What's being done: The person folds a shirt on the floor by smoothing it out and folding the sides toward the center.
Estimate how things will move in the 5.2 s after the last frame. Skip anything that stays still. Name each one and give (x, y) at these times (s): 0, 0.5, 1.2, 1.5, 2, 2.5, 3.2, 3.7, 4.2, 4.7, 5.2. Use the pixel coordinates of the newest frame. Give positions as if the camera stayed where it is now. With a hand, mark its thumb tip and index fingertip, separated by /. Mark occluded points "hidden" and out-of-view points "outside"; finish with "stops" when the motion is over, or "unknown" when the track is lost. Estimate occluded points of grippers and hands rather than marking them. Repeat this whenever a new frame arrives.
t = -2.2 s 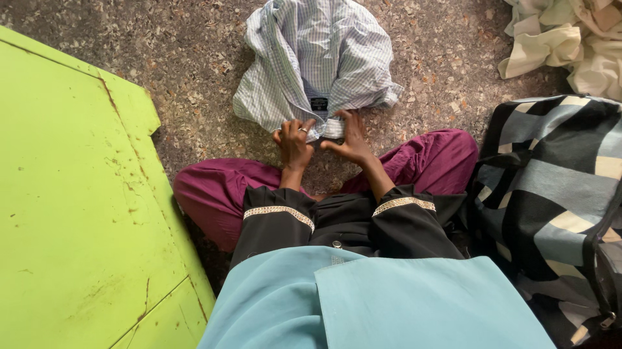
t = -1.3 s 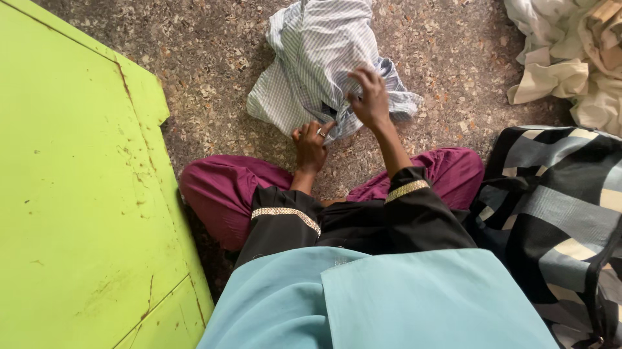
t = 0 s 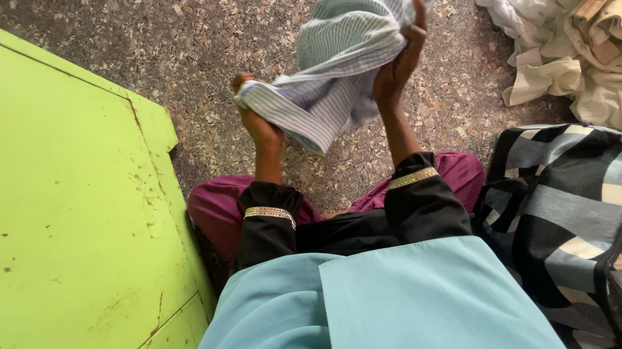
light blue checked shirt: (335, 73) (345, 82) (338, 81) (340, 83) (327, 89) (335, 91) (328, 66) (317, 78) (325, 87) (325, 95) (327, 89)
left hand: (249, 85)/(254, 78) (263, 98)/(264, 89) (239, 132)/(247, 117) (251, 137)/(257, 125) (247, 137)/(255, 125) (243, 137)/(251, 125) (301, 97)/(305, 79) (329, 163)/(342, 154) (340, 187)/(347, 164) (337, 167)/(338, 159) (346, 154)/(339, 157)
right hand: (389, 38)/(393, 27) (398, 70)/(395, 72) (359, 85)/(355, 78) (352, 88)/(379, 50) (360, 74)/(366, 55) (387, 105)/(410, 72) (349, 86)/(357, 61) (360, 113)/(360, 110) (356, 146)/(359, 139) (367, 147)/(364, 143) (355, 153)/(352, 149)

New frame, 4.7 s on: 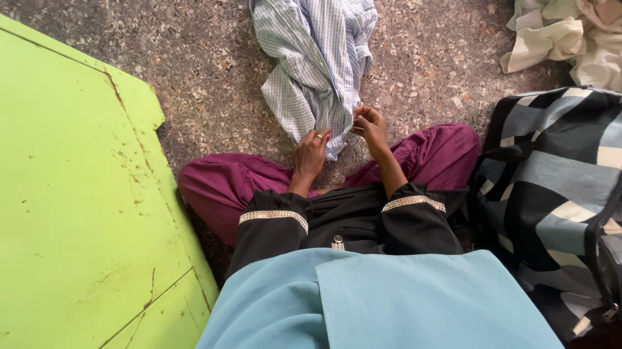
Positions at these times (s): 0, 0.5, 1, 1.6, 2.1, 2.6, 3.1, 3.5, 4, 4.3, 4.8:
left hand: (327, 137)/(328, 130) (337, 125)/(331, 128) (329, 120)/(324, 122) (328, 124)/(325, 121) (328, 127)/(326, 123) (327, 126)/(326, 125) (325, 126)/(326, 123) (323, 127)/(326, 126) (323, 128)/(323, 125) (322, 128)/(323, 126) (319, 125)/(317, 119)
right hand: (357, 116)/(355, 112) (346, 123)/(343, 120) (360, 116)/(362, 119) (334, 123)/(334, 122) (334, 123)/(334, 121) (334, 124)/(333, 118) (333, 123)/(334, 118) (331, 122)/(332, 118) (332, 126)/(333, 122) (334, 126)/(334, 124) (332, 128)/(326, 120)

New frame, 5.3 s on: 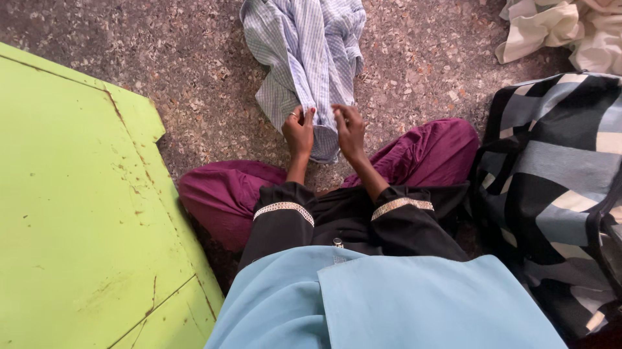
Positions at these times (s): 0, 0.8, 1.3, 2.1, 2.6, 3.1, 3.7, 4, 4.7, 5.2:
left hand: (312, 108)/(309, 114) (306, 95)/(307, 94) (294, 87)/(295, 88) (305, 95)/(310, 93) (307, 102)/(314, 97) (314, 102)/(312, 99) (310, 100)/(314, 99) (311, 98)/(311, 98) (293, 109)/(286, 102) (290, 96)/(290, 93)
right hand: (337, 111)/(333, 108) (319, 98)/(310, 90) (336, 76)/(337, 79) (318, 95)/(314, 89) (321, 98)/(319, 93) (313, 99)/(316, 96) (322, 95)/(321, 95) (322, 98)/(317, 96) (315, 119)/(304, 118) (309, 79)/(319, 87)

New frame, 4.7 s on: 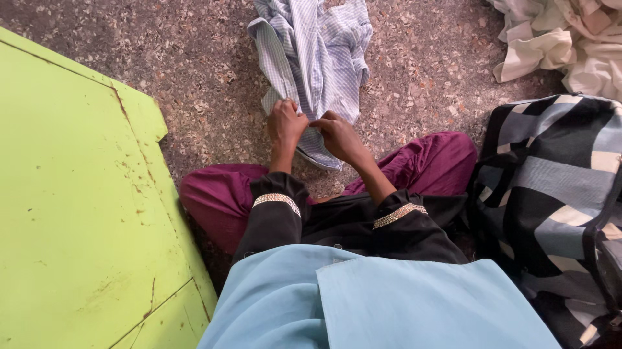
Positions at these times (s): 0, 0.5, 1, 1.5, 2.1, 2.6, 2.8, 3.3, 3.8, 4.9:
left hand: (300, 116)/(293, 108) (297, 103)/(298, 100) (297, 104)/(294, 102) (307, 102)/(304, 97) (305, 102)/(300, 98) (304, 101)/(295, 96) (305, 100)/(295, 95) (312, 97)/(302, 90) (313, 98)/(300, 89) (318, 95)/(301, 79)
right hand: (321, 127)/(311, 126) (317, 87)/(326, 96) (327, 71)/(326, 55) (318, 93)/(311, 87) (310, 104)/(307, 94) (317, 97)/(314, 94) (323, 96)/(323, 95) (316, 94)/(314, 90) (318, 94)/(318, 90) (324, 102)/(320, 93)

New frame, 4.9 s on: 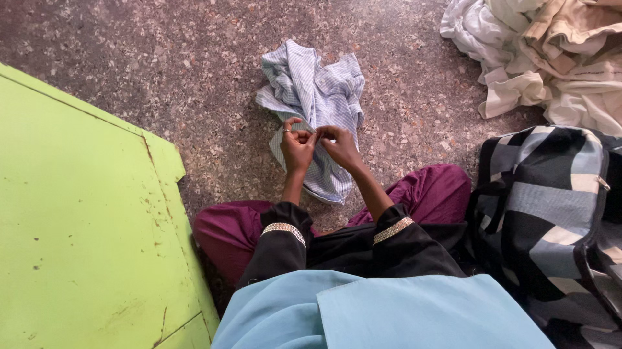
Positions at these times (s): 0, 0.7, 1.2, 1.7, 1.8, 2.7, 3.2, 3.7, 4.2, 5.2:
light blue checked shirt: (314, 114) (315, 111) (315, 109) (314, 100) (311, 100) (314, 106) stops
left hand: (316, 133)/(301, 120) (316, 130)/(305, 111) (322, 132)/(317, 113) (311, 122)/(294, 120) (308, 128)/(289, 118) (292, 119)/(285, 111) (291, 110)/(288, 109) (299, 114)/(297, 108) (310, 116)/(309, 115) (305, 114)/(295, 104)
right hand: (322, 139)/(318, 131) (319, 131)/(319, 126) (325, 132)/(325, 133) (324, 130)/(315, 125) (321, 131)/(311, 127) (305, 110)/(308, 115) (325, 91)/(326, 91) (310, 106)/(303, 106) (311, 120)/(312, 119) (316, 116)/(312, 112)

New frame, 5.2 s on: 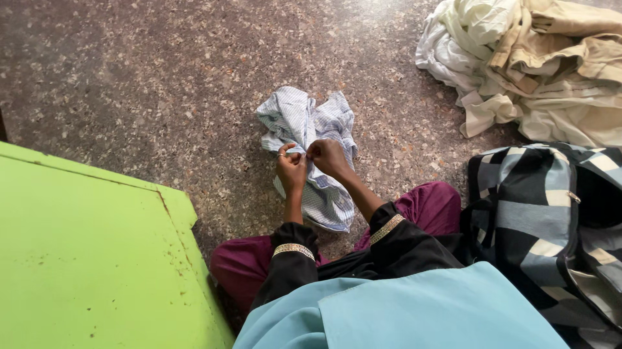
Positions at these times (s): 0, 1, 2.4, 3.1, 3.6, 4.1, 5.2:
left hand: (303, 155)/(293, 146) (303, 155)/(298, 145) (313, 153)/(299, 144) (304, 160)/(292, 159) (287, 147)/(292, 152) (282, 148)/(285, 148) (305, 143)/(287, 133)
right hand: (314, 156)/(310, 153) (313, 153)/(311, 152) (311, 150)/(314, 150) (312, 154)/(310, 151) (313, 161)/(308, 158) (312, 159)/(307, 158) (318, 176)/(310, 175)

